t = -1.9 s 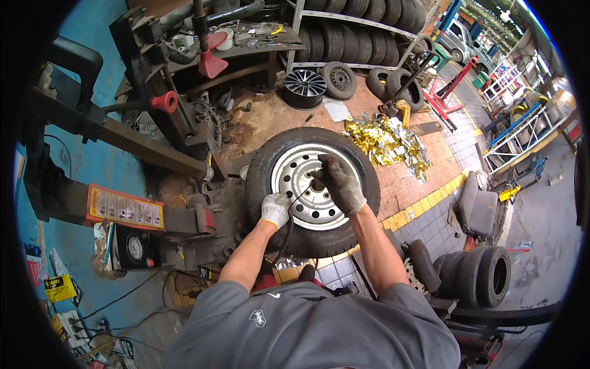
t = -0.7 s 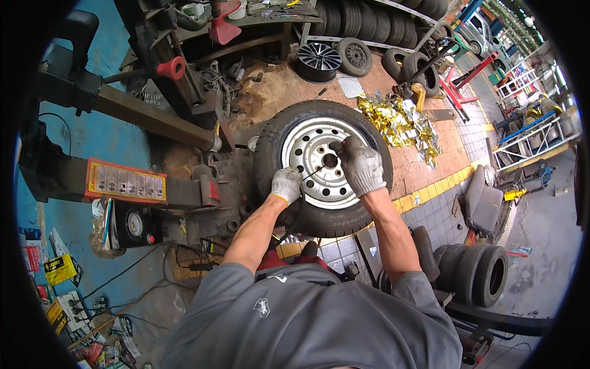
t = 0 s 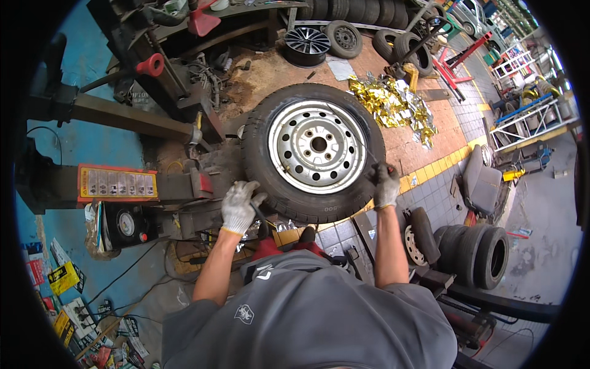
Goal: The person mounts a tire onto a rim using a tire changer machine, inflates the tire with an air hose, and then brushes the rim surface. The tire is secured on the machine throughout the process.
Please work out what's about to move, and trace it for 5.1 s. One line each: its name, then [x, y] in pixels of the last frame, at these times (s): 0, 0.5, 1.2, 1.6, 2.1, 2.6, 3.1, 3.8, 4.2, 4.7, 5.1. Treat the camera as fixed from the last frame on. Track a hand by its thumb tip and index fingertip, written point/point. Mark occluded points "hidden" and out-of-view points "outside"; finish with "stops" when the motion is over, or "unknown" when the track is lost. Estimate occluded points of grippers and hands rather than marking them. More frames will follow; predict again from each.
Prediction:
black rubber air hose: [264, 220] [276, 225] [313, 223] [307, 223] [303, 224] [303, 234] [286, 242] [286, 243] [284, 242] [286, 242] [275, 231]
long thin metal tongs: [370, 154] [356, 171] stops
left hand: [264, 195]/[255, 185] [280, 197]/[273, 185] [264, 222]/[252, 207] [259, 236]/[249, 227] [244, 238]/[237, 231] [207, 245]/[191, 250] [143, 243]/[115, 257] [137, 245]/[121, 255] [137, 251]/[121, 262] [136, 256]/[118, 262] [130, 255]/[120, 273]
right hand: [383, 163]/[380, 162] [343, 181]/[354, 166] [311, 148]/[298, 162] [309, 144]/[305, 152] [297, 160]/[300, 163] [305, 169]/[304, 159] [303, 168]/[306, 165] [297, 169]/[305, 168] [298, 167]/[305, 167] [304, 168]/[304, 162] [291, 168]/[295, 170]

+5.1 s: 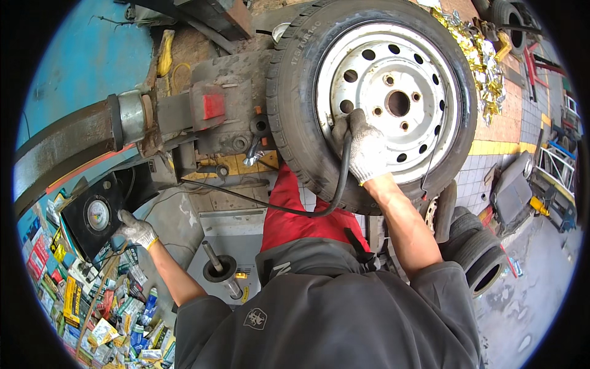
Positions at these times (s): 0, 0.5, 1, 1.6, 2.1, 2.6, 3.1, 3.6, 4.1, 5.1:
right hand: [344, 121]/[349, 125] [344, 121]/[349, 125] [342, 120]/[348, 126] [341, 119]/[348, 124] [340, 120]/[347, 123] [348, 115]/[355, 115] stops

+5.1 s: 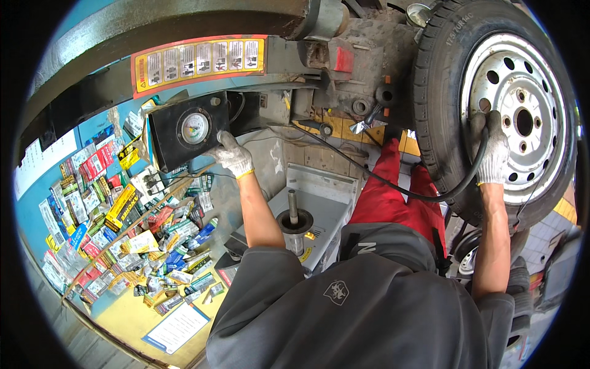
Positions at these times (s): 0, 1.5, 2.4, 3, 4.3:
black rubber air hose: [404, 191] hidden [432, 244] hidden hidden
long thin metal tongs: [527, 203] hidden [566, 250] hidden hidden
left hand: [225, 132]/[201, 137] [274, 148]/[268, 134] [507, 289]/[508, 284] [565, 143]/[567, 125] [537, 107]/[533, 107]
right hand: [480, 115]/[486, 116] [507, 173]/[517, 160] [549, 241]/[555, 230] unknown

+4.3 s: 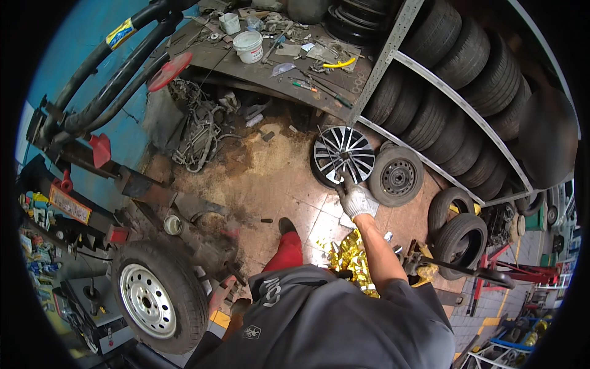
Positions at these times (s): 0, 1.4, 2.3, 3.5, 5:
long thin metal tongs: [334, 159] [322, 76] [317, 79] hidden hidden
left hand: [247, 299]/[246, 298] [265, 223]/[262, 226] [247, 200]/[243, 200] [183, 318]/[186, 320] [181, 311]/[181, 313]
right hand: [340, 187]/[346, 171] [328, 109]/[328, 109] [253, 174]/[257, 184] [201, 220]/[198, 212] [120, 233]/[121, 231]

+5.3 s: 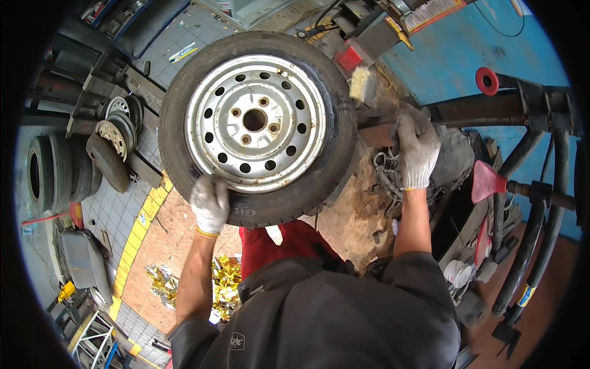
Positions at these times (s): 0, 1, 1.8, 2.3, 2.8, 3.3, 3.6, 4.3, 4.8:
paintbrush with pale bristles: [374, 92] [295, 56] [304, 50] [312, 47] [317, 48] [346, 67] [357, 75] [349, 73] [348, 75]
left hand: [219, 180]/[217, 178] [182, 140]/[178, 139] [181, 141]/[174, 139] [179, 147]/[176, 146] [179, 152]/[179, 152] [180, 156]/[179, 155] [181, 153]/[181, 155] [181, 157]/[180, 157] [181, 159]/[179, 157]
right hand: [403, 114]/[405, 107] [321, 56]/[321, 58] [342, 56]/[337, 57] [361, 61]/[353, 59] [367, 59]/[359, 59] [398, 79]/[380, 73] [405, 91]/[391, 83] [397, 86]/[381, 78] [397, 91]/[383, 74]

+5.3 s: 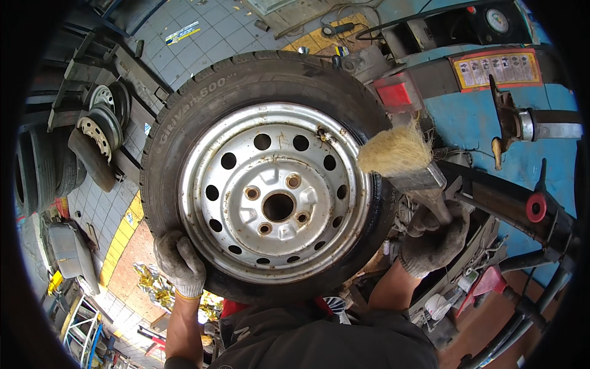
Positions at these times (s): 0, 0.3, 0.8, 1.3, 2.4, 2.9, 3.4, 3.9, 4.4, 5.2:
tire on silver steel rim: [277, 207] [277, 208] [275, 222] [272, 231] [242, 206] [236, 213] [237, 211] [228, 185] [226, 178] [260, 182]
paintbrush with pale bristles: [413, 175] [473, 170] [434, 180] [433, 179] [424, 170] [421, 169] [421, 168] [420, 195] [357, 183] hidden
left hand: [179, 241]/[176, 232] [176, 244]/[173, 234] [175, 258]/[167, 246] [171, 260]/[171, 256] [165, 236]/[159, 227] [162, 238]/[157, 230] [163, 237]/[158, 229] [159, 224]/[148, 213] [153, 220]/[143, 209] [165, 222]/[156, 211]
right hand: [459, 232]/[454, 199] [456, 222]/[452, 196] [427, 215]/[415, 210] [427, 214]/[420, 202] [415, 208]/[415, 197] [413, 209]/[414, 198] [416, 207]/[415, 197] [416, 227]/[415, 216] [360, 189]/[358, 187] [369, 192]/[374, 186]

